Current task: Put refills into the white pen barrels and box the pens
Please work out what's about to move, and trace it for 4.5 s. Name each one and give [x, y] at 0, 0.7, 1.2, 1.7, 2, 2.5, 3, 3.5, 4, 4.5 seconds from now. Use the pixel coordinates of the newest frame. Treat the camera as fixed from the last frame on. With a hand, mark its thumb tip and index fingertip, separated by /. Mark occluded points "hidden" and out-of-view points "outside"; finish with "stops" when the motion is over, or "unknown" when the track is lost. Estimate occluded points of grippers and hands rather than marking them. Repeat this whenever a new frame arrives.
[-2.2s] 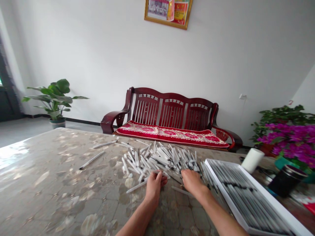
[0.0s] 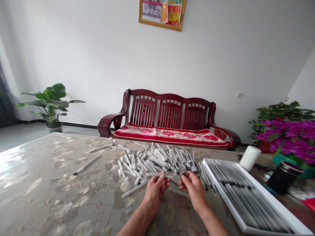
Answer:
small black pen end plug: [181, 176] [175, 177] [175, 177] [176, 177] [176, 178] [175, 179] [175, 179] hidden hidden hidden
left hand: [165, 174]/[163, 175] [166, 175]/[163, 176] [167, 176]/[165, 176] [166, 176]/[163, 176] [166, 175]/[164, 176] [167, 175]/[164, 176] [168, 175]/[165, 177] [169, 176]/[166, 178] stops
right hand: [181, 175]/[181, 174] [174, 178]/[174, 177] [176, 177]/[176, 177] [174, 181]/[174, 176] [175, 179]/[177, 179] [175, 179]/[175, 179] [175, 179]/[174, 180] [175, 179]/[173, 182] [176, 178]/[176, 188] [175, 180]/[175, 186]

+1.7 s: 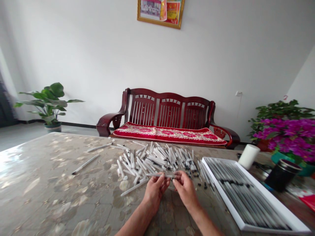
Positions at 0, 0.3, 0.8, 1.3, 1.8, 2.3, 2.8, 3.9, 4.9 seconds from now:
white pen barrel: [160, 175] [161, 176] [161, 176] [161, 176] [161, 176] [163, 178] [163, 178] [172, 188] [165, 173]
translucent pen cap: hidden hidden hidden hidden hidden hidden hidden [183, 175] [176, 175]
left hand: [165, 175]/[162, 175] [165, 174]/[163, 175] [166, 174]/[163, 175] [167, 174]/[164, 176] [168, 175]/[165, 177] [169, 175]/[166, 178] [169, 176]/[166, 179] [173, 180]/[171, 185] [164, 172]/[162, 172]
right hand: [173, 180]/[173, 175] [173, 178]/[176, 178] [174, 178]/[174, 178] [174, 178]/[173, 179] [174, 178]/[172, 181] [175, 177]/[175, 187] [173, 178]/[174, 185] [184, 170]/[182, 174] [178, 177]/[174, 177]

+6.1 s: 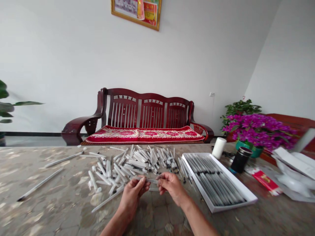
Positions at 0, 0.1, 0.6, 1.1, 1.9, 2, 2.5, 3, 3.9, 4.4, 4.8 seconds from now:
white pen barrel: [145, 179] [144, 177] [171, 165] [224, 171] hidden hidden hidden hidden hidden hidden hidden
white pen barrel: [156, 189] [156, 189] [156, 189] [156, 189] [156, 189] [156, 189] [158, 189] [137, 181] [128, 180] [138, 180] [137, 178]
translucent pen cap: [156, 182] [156, 175] [180, 158] hidden hidden hidden hidden hidden hidden hidden hidden
left hand: [147, 177]/[144, 178] [145, 177]/[143, 177] [154, 187]/[153, 183] [154, 186]/[151, 183] [146, 179]/[144, 178] [146, 179]/[144, 178] [146, 192]/[148, 191] [140, 175]/[138, 181] [132, 177]/[132, 178] [143, 175]/[142, 179] [140, 176]/[139, 178]
right hand: [156, 181]/[156, 180] [156, 182]/[156, 174] [179, 156]/[177, 159] [219, 170]/[224, 173] [218, 169]/[218, 173] [206, 167]/[205, 170] [169, 190]/[168, 189] [161, 183]/[160, 184] [166, 190]/[161, 193] [157, 184]/[157, 185] [155, 168]/[156, 170]

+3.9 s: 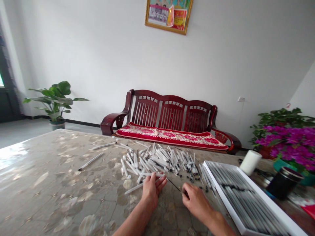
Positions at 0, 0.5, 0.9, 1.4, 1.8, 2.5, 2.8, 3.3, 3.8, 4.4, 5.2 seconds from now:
white pen barrel: [153, 174] [162, 176] [161, 174] [158, 173] [159, 173] [161, 173] [162, 174] [164, 175] [163, 174] [163, 174] [172, 184]
small black pen end plug: hidden hidden hidden [180, 172] [174, 173] [173, 174] [174, 176] hidden hidden hidden hidden
left hand: [156, 173]/[156, 173] [166, 173]/[165, 177] [163, 173]/[162, 175] [161, 172]/[159, 173] [162, 172]/[160, 172] [163, 173]/[162, 173] [166, 173]/[163, 174] [168, 174]/[165, 175] [168, 175]/[165, 176] [168, 174]/[164, 176] [169, 174]/[168, 178]
right hand: [187, 194]/[183, 196] [179, 185]/[179, 186] [177, 169]/[177, 172] [181, 174]/[177, 173] [174, 173]/[174, 171] [173, 174]/[173, 174] [174, 174]/[173, 179] [176, 174]/[175, 183] stops

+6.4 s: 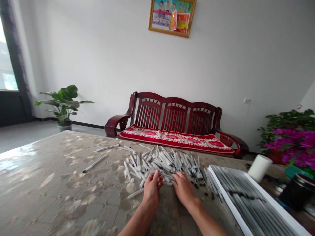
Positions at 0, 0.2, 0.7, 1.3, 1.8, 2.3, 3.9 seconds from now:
white pen barrel: [158, 174] [159, 174] [163, 175] [167, 176] [168, 175] [168, 176] [238, 177]
left hand: [160, 170]/[157, 174] [160, 170]/[158, 174] [163, 171]/[161, 174] [165, 173]/[162, 175] [168, 175]/[165, 175] [167, 174]/[165, 175] [169, 178]/[164, 176]
right hand: [175, 181]/[171, 178] [178, 181]/[174, 180] [180, 176]/[181, 175] [176, 179]/[175, 178] [178, 180]/[178, 182] [177, 181]/[179, 183] [234, 174]/[238, 180]

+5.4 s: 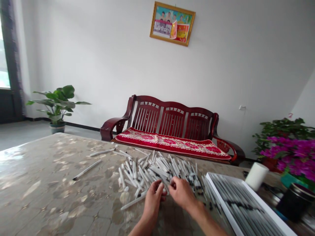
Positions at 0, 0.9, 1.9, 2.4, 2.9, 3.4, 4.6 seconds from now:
white pen barrel: [164, 185] [151, 183] [153, 184] [167, 191] [158, 186] [155, 185] [159, 187]
small black pen end plug: hidden hidden hidden hidden hidden [188, 186] [173, 192]
left hand: [166, 184]/[163, 183] [154, 180]/[152, 182] [155, 178]/[152, 183] [174, 190]/[172, 196] [167, 186]/[163, 187] [163, 184]/[160, 184] [169, 189]/[165, 189]
right hand: [171, 186]/[170, 187] [174, 190]/[171, 190] [178, 204]/[172, 202] [176, 199]/[177, 195] [191, 188]/[188, 187] [187, 190]/[184, 189] [174, 189]/[172, 193]

